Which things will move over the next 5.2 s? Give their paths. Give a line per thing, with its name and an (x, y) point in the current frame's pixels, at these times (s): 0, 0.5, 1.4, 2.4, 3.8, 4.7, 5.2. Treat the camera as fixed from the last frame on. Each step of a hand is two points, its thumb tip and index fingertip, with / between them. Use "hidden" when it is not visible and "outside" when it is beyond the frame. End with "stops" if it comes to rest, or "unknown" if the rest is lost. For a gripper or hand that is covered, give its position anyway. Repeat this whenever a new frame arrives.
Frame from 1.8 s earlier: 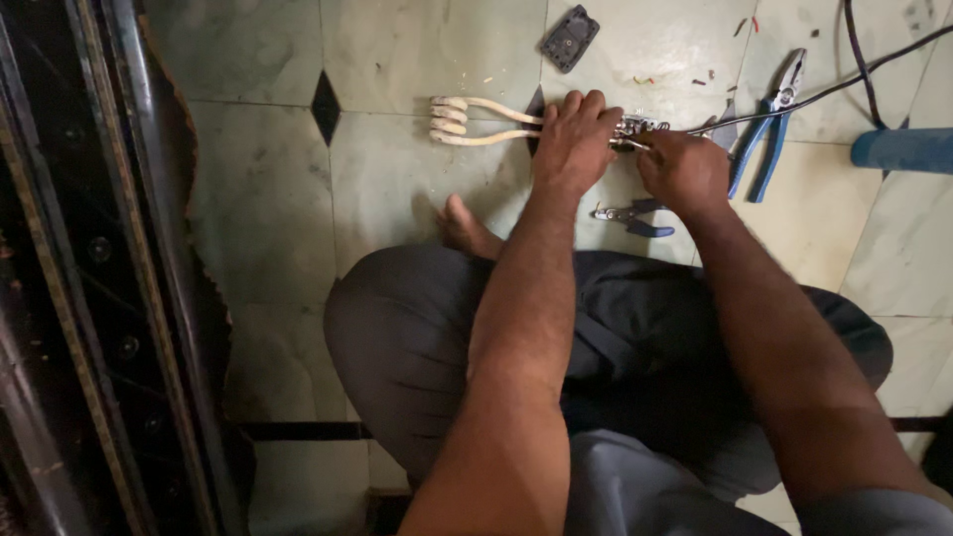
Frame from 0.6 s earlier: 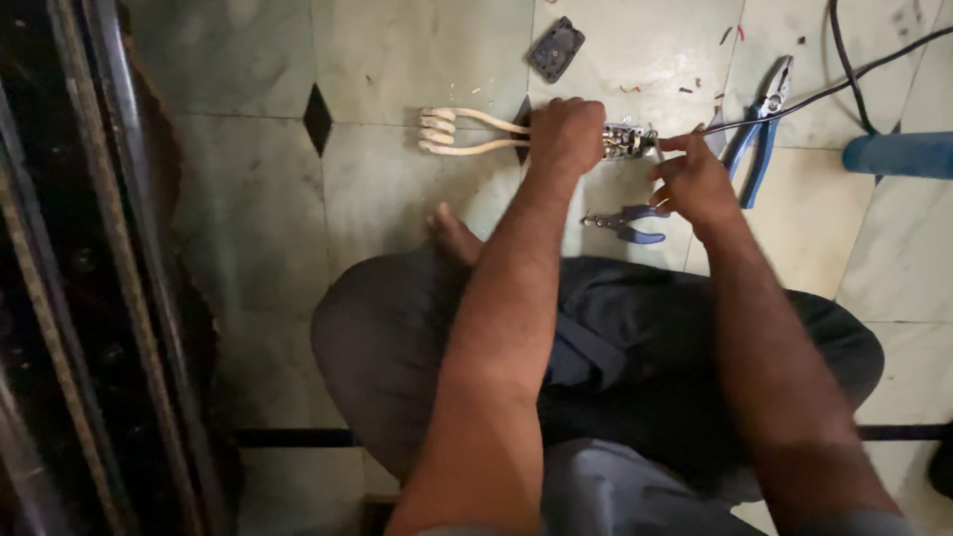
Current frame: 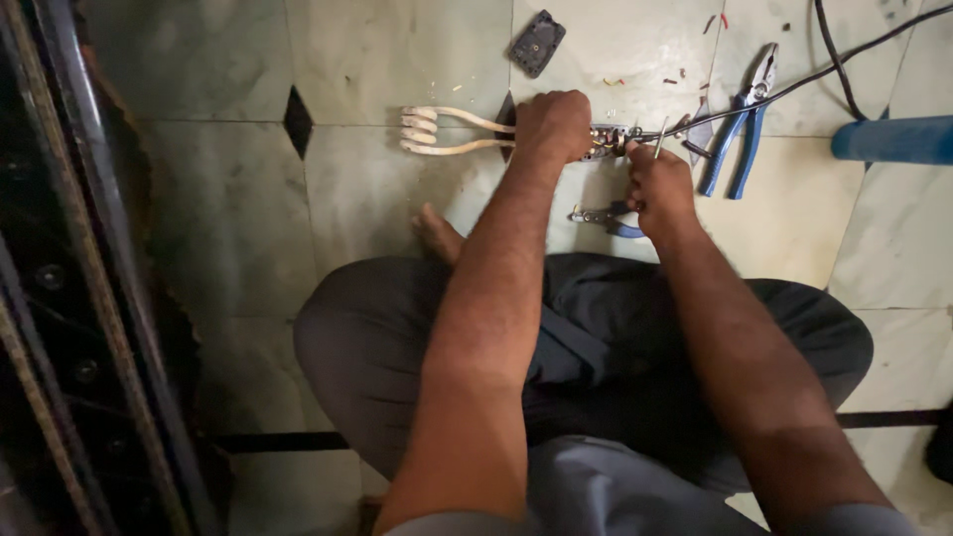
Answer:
small green screwdriver: (657, 155) (621, 164) (632, 155) (635, 141) (589, 133) hidden hidden
right hand: (632, 144)/(634, 158) (604, 165)/(618, 179) (636, 168)/(635, 154) (632, 148)/(632, 136) (618, 153)/(606, 151) (622, 152)/(623, 147) (604, 143)/(615, 148)

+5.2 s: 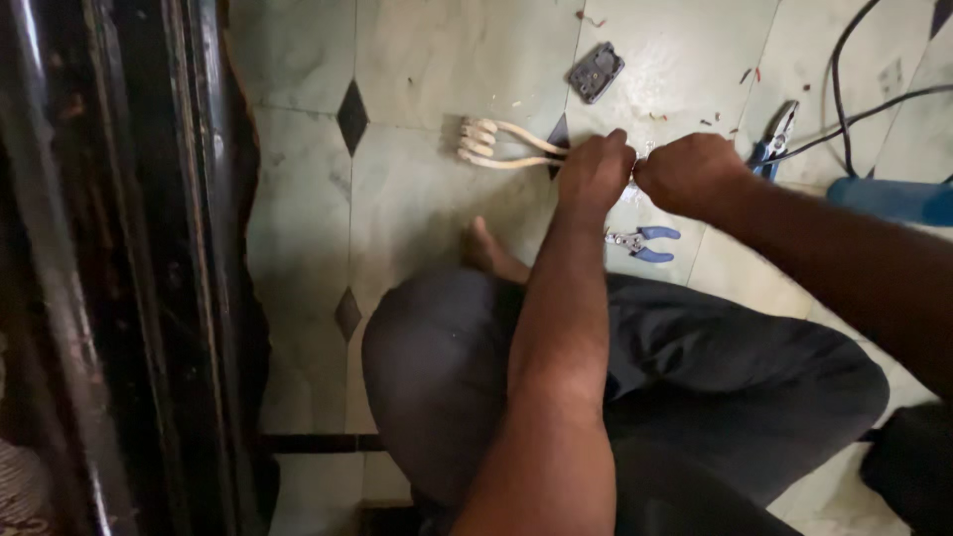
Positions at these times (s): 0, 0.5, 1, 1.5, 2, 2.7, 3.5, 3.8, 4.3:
left hand: (626, 153)/(619, 154) (624, 152)/(619, 153) (620, 150)/(617, 145) (612, 171)/(620, 163) (610, 179)/(625, 160) (607, 172)/(624, 154) (609, 185)/(626, 157) (608, 184)/(626, 157) (620, 160)/(621, 153)
right hand: (661, 182)/(668, 187) (657, 174)/(664, 175) (670, 185)/(676, 189) (654, 190)/(658, 179) (640, 183)/(647, 172) (643, 181)/(646, 187) (638, 178)/(645, 168) (640, 177)/(645, 168) (631, 177)/(641, 166)

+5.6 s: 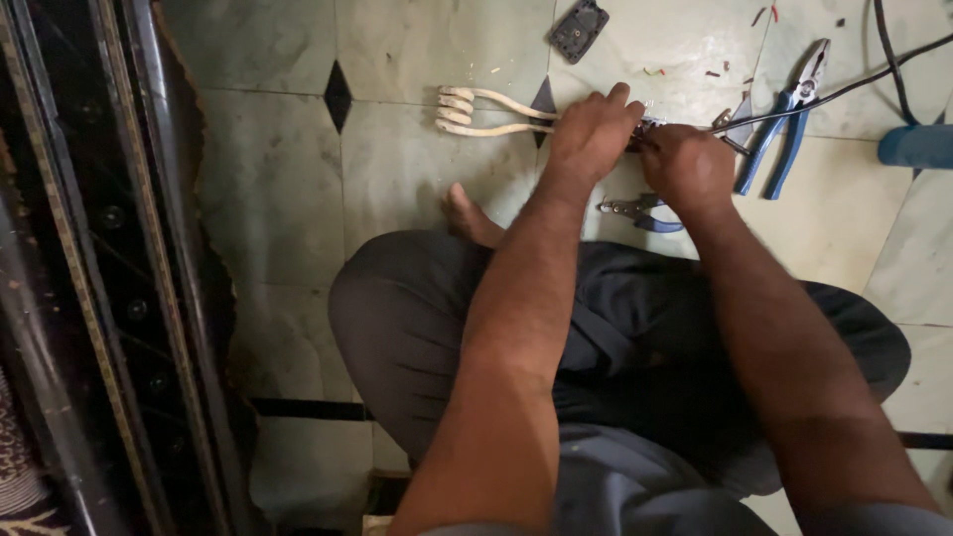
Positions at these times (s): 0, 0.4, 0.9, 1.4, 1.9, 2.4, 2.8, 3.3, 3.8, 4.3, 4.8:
small green screwdriver: hidden hidden hidden hidden hidden hidden hidden (689, 183) (678, 183) (672, 134) (640, 128)
left hand: (636, 112)/(623, 100) (618, 128)/(631, 113) (623, 129)/(629, 119) (614, 134)/(628, 113) (618, 128)/(630, 117) (612, 139)/(629, 114) (614, 133)/(630, 115) (613, 138)/(629, 115) (607, 132)/(630, 124) (618, 128)/(638, 118) (629, 113)/(617, 106)
right hand: (645, 146)/(647, 143) (643, 144)/(642, 143) (638, 141)/(651, 138) (638, 143)/(651, 137) (639, 140)/(652, 137) (641, 142)/(651, 140) (641, 140)/(650, 139) (718, 126)/(728, 124) (678, 175)/(701, 180) (671, 137)/(670, 126) (658, 128)/(667, 126)

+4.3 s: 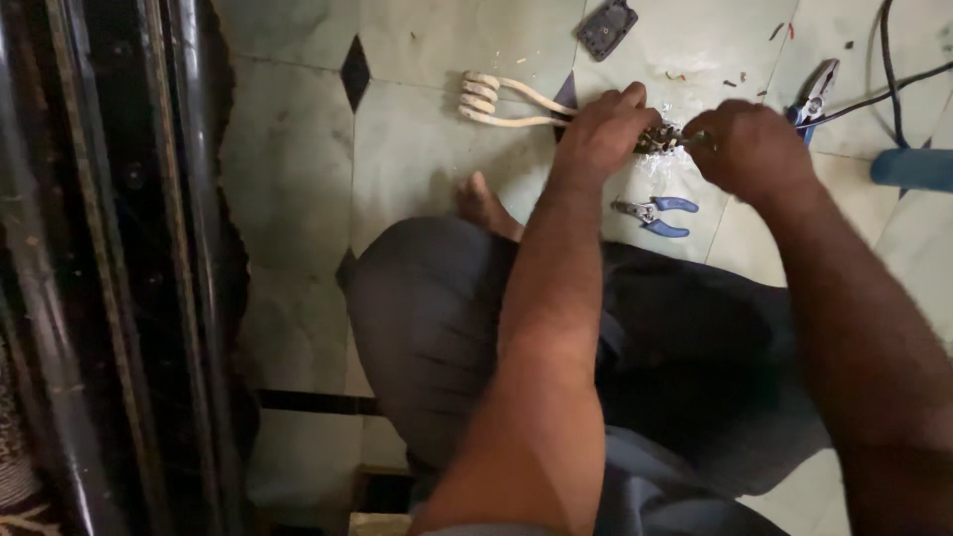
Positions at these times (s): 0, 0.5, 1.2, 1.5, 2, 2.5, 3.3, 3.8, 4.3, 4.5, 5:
small green screwdriver: (694, 140) (657, 134) hidden hidden hidden hidden hidden (711, 186) (728, 217) stops
short black stick-like piece: (752, 158) (752, 158) (752, 158) (752, 158) (752, 158) (752, 158) (752, 158) (752, 158) (752, 158) (752, 158) (780, 157)
left hand: (635, 133)/(655, 125) (647, 118)/(634, 112) (649, 125)/(635, 115) (646, 115)/(639, 116) (639, 117)/(643, 119) (625, 110)/(628, 116) (625, 100)/(619, 102) (620, 127)/(613, 112) (598, 80)/(586, 30) (594, 84)/(587, 33) outside
right hand: (688, 144)/(687, 134) (676, 135)/(682, 134) (677, 138)/(685, 140) (684, 143)/(701, 146) (672, 146)/(679, 149) (664, 147)/(669, 152) (674, 141)/(686, 142) (707, 199)/(712, 200) (725, 214)/(731, 216) (772, 173)/(786, 166) (742, 177)/(742, 175)

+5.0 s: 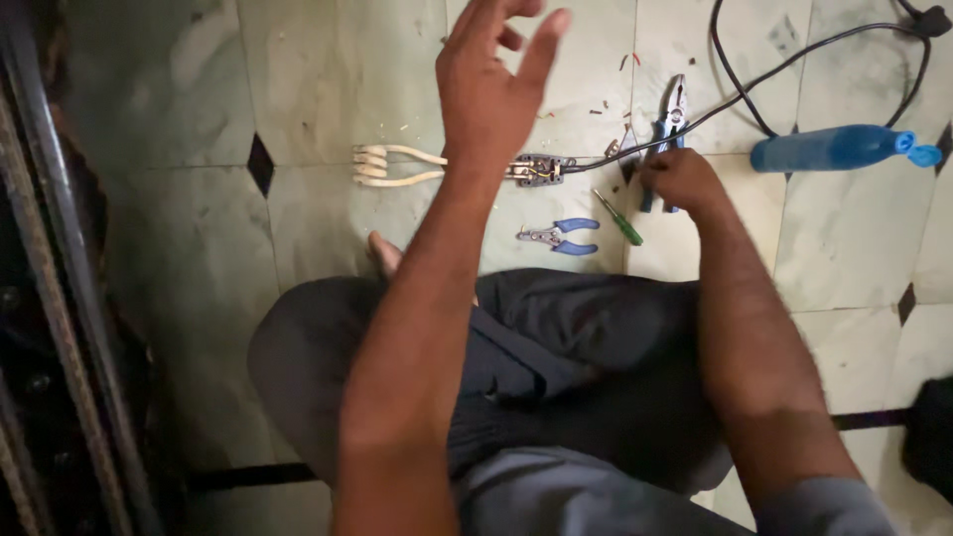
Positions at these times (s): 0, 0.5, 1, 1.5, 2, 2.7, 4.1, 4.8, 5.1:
short black stick-like piece: (642, 157) (661, 148) hidden hidden hidden hidden hidden hidden hidden
small metal clip: (614, 147) (614, 147) (614, 147) (614, 147) (614, 147) (615, 135) hidden (618, 124) (589, 140)
left hand: (562, 23)/outside (541, 163)/(530, 149) (536, 219)/(531, 220) (501, 219)/(504, 220) (505, 213)/(509, 214) (538, 224)/(527, 211) (519, 183)/(512, 175) (514, 167)/(500, 171) (522, 167)/(510, 166)
right hand: (641, 175)/(644, 172) (670, 140)/(665, 141) (546, 221)/(537, 227) (627, 178)/(623, 181) (684, 124)/(693, 120) (620, 127)/(623, 125) (657, 113)/(647, 121) (639, 113)/(627, 115) (603, 131)/(602, 131)

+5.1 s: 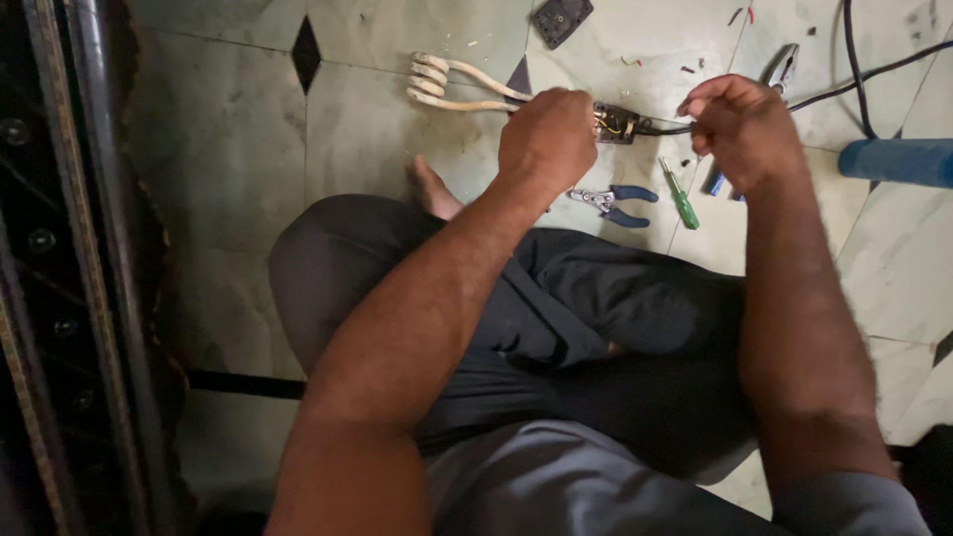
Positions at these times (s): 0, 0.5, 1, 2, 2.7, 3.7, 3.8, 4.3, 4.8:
small green screwdriver: (679, 197) (679, 197) (679, 197) (679, 197) (693, 169) (683, 101) (671, 102) (641, 119) (633, 117)
small metal clip: (683, 109) (639, 128) (635, 130) hidden hidden hidden hidden hidden hidden
left hand: (603, 125)/(586, 122) (635, 138)/(629, 146) (630, 146)/(618, 152) (600, 136)/(592, 136) (602, 75)/(610, 66) (592, 102)/(592, 83) (591, 109)/(591, 90) (588, 116)/(596, 91) (588, 114)/(588, 96)
right hand: (694, 103)/(693, 103) (653, 129)/(656, 121) (653, 136)/(646, 128) (654, 142)/(657, 135) (699, 150)/(693, 149) (702, 101)/(710, 91) (688, 103)/(695, 97) (647, 110)/(656, 106) (639, 107)/(650, 103)

